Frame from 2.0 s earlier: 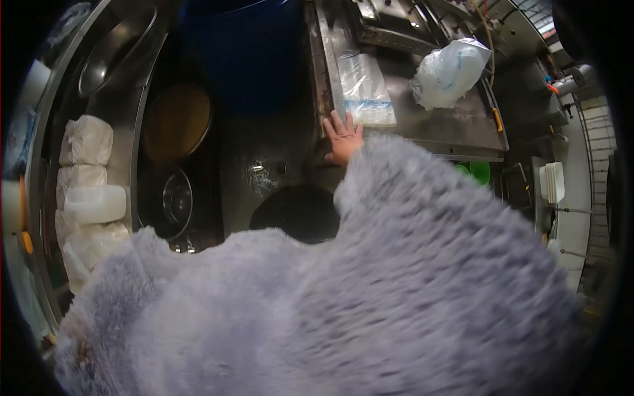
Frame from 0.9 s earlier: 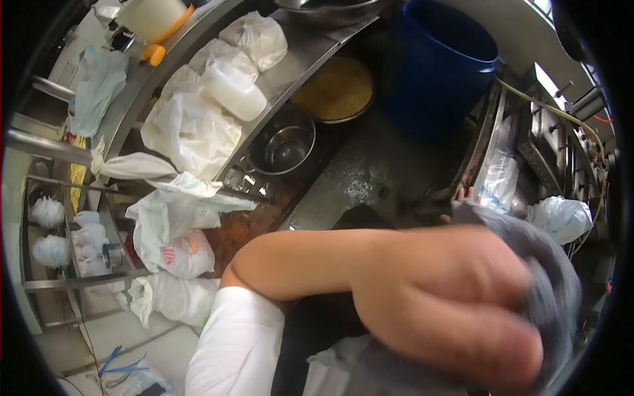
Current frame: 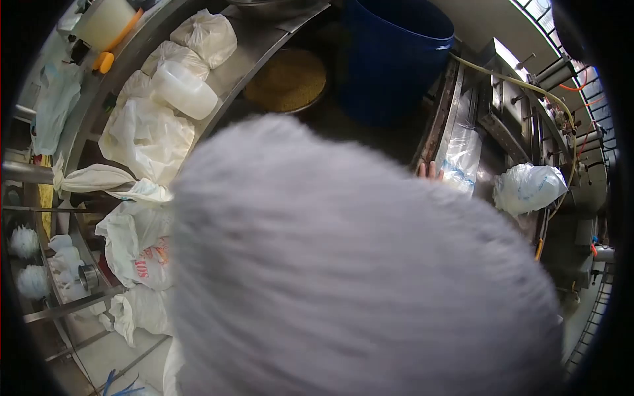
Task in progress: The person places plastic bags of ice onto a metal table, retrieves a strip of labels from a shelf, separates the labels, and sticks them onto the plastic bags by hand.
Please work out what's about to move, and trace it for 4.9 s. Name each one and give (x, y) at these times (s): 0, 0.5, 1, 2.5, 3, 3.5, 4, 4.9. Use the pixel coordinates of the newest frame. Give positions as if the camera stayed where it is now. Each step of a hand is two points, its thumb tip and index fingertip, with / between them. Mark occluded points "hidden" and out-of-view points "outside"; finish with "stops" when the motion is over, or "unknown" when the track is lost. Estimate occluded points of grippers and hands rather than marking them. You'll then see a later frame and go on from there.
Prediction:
gray fluffy towel: (357, 267) (489, 282) (485, 292) (312, 248) (166, 180) (57, 148) (41, 148) hidden
left hand: (426, 357)/(480, 303) (362, 384)/(418, 363) (384, 352)/(431, 331) outside/(387, 392) (194, 131)/(182, 138) (48, 111)/(45, 116) (79, 113)/(77, 117) (328, 235)/(320, 222)
right hand: (407, 193)/(425, 161) (408, 192)/(424, 163) (408, 192)/(424, 161) (408, 195)/(424, 162) (406, 196)/(424, 161) (407, 196)/(426, 163) (409, 193)/(429, 164) (533, 183)/(559, 208)

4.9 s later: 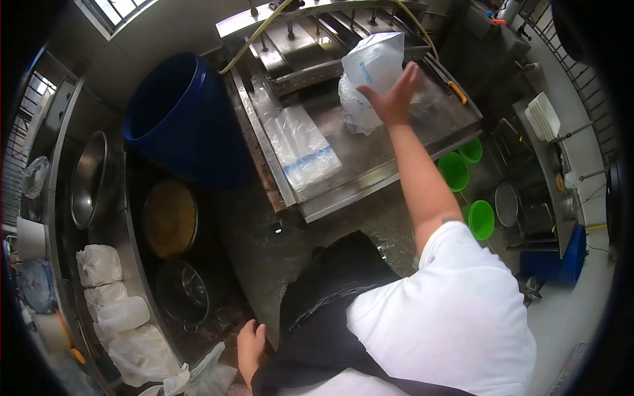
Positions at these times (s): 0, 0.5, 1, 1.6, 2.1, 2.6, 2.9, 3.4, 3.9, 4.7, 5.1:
filled plastic bag with pointed open top: (369, 79) (369, 79) (369, 79) (370, 89) (395, 104) stops
left hand: (262, 324)/(253, 318) (264, 311)/(256, 305) (286, 260)/(263, 238) (372, 117)/(364, 103) (393, 133)/(383, 121) (379, 163)/(356, 149) (375, 163)/(357, 151) stops
right hand: (356, 86)/(408, 64) (362, 118)/(396, 91) (385, 162)/(397, 144) (385, 101)/(380, 77) (411, 117)/(410, 87) (420, 138)/(426, 120) (423, 138)/(428, 121) unknown

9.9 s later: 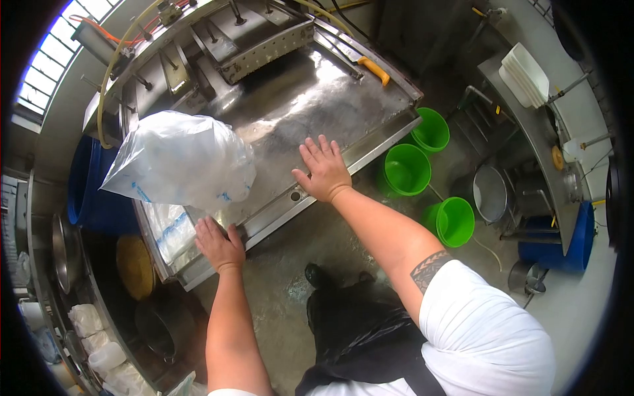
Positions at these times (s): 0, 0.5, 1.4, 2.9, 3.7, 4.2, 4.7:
filled plastic bag with pointed open top: (181, 160) (181, 160) (181, 160) (190, 138) (185, 140) stops
flat pack of clear bags with blue stripe: (170, 229) (170, 229) (170, 229) (170, 229) (165, 218) (166, 217) (190, 235)
left hand: (230, 223)/(206, 215) (229, 224)/(205, 216) (223, 229)/(199, 221) (191, 180)/(172, 155) (178, 235)/(171, 231) (176, 230)/(177, 232) (158, 232)/(147, 229)
right hand: (297, 169)/(304, 144) (294, 169)/(301, 144) (290, 170)/(296, 143) (212, 162)/(213, 148) (198, 230)/(201, 216) (198, 246)/(199, 225) (220, 237)/(216, 208)

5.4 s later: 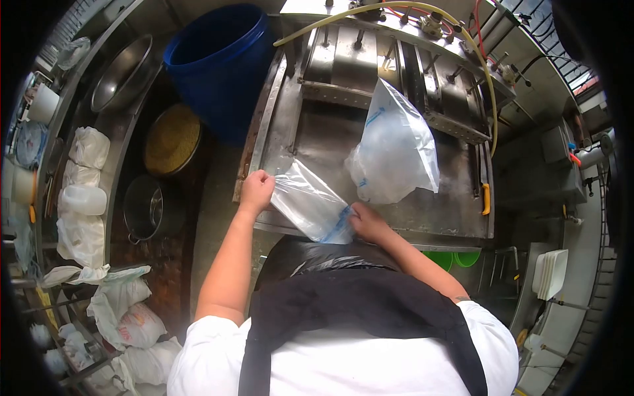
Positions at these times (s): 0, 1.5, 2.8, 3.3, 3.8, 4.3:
flat pack of clear bags with blue stripe: (310, 202) (210, 250) hidden (28, 280) stops
left hand: (276, 177)/(270, 180) (182, 281)/(159, 264) (125, 322)/(127, 324) (126, 336)/(130, 337) (133, 366)/(134, 367) (78, 364)/(75, 370)
right hand: (349, 216)/(351, 210) (227, 248)/(224, 242) unknown

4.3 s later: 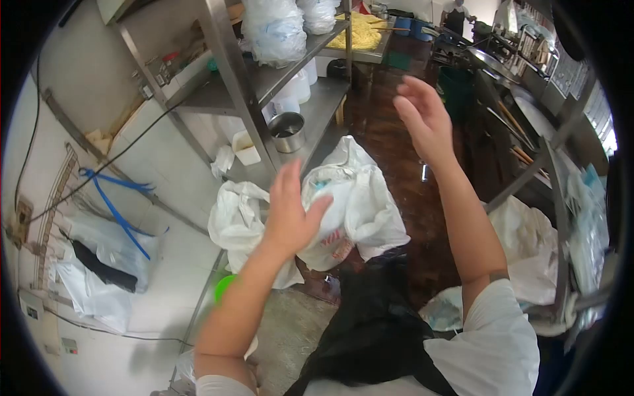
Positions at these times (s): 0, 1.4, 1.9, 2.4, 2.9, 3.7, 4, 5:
rounded filled plastic bag: (274, 32) (386, 272) outside hidden hidden hidden hidden hidden
left hand: (326, 196)/(297, 157) (328, 290)/(329, 257) outside unknown
right hand: (396, 99)/(403, 77) (389, 290)/(383, 274) outside unknown

